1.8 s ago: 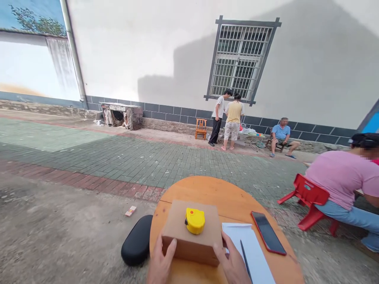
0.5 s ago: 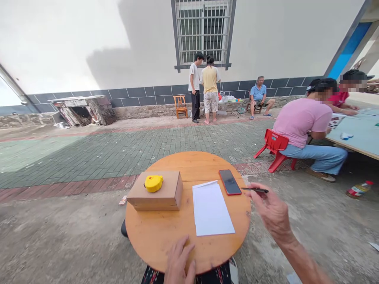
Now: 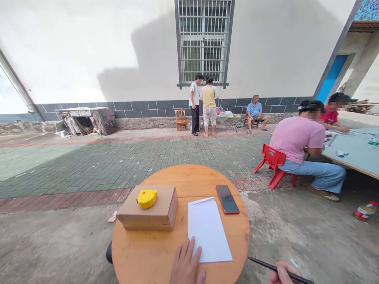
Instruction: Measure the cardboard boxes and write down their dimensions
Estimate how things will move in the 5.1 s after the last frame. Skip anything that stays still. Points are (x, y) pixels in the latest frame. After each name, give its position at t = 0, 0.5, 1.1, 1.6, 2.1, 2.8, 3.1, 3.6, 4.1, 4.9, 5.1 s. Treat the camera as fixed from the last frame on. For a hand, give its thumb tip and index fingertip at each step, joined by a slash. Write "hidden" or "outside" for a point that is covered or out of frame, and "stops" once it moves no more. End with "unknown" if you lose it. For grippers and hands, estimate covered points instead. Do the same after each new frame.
black pen: (254, 229) (258, 250) (214, 224) (210, 222) (209, 222) (208, 222) (208, 222) (210, 222) stops
left hand: (199, 267)/(201, 248) (192, 264)/(194, 252) (199, 253)/(204, 248) (196, 248)/(203, 244) (197, 247)/(203, 242) stops

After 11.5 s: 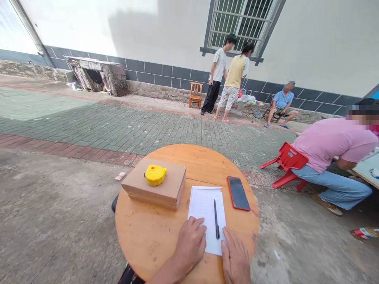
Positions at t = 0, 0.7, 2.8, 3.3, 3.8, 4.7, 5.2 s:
brown cardboard box: (155, 185) (155, 185) (163, 194) (157, 198) (149, 203) stops
yellow tape measure: (155, 174) (155, 174) (195, 189) (194, 215) (191, 233) (191, 205) (197, 191)
left hand: (199, 237)/(206, 236) (191, 245)/(194, 231) (128, 188)/(137, 186) unknown
right hand: (222, 245)/(222, 231) (224, 243)/(225, 230) (197, 183)/(192, 181) (201, 210)/(194, 206) (201, 239)/(186, 220) (186, 207)/(182, 203) unknown

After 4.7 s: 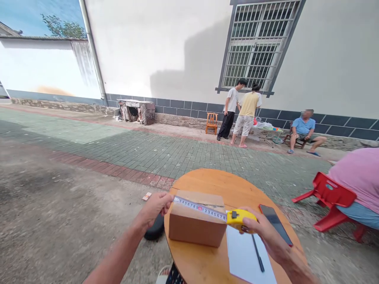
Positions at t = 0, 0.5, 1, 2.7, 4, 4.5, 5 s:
yellow tape measure: (241, 220) (241, 211) (241, 205) hidden hidden hidden (197, 255)
left hand: (176, 197)/(169, 206) (180, 191)/(174, 197) (180, 195)/(174, 199) (206, 195)/(202, 196) (201, 220)/(206, 223) (200, 219)/(204, 219) (201, 205)/(205, 206)

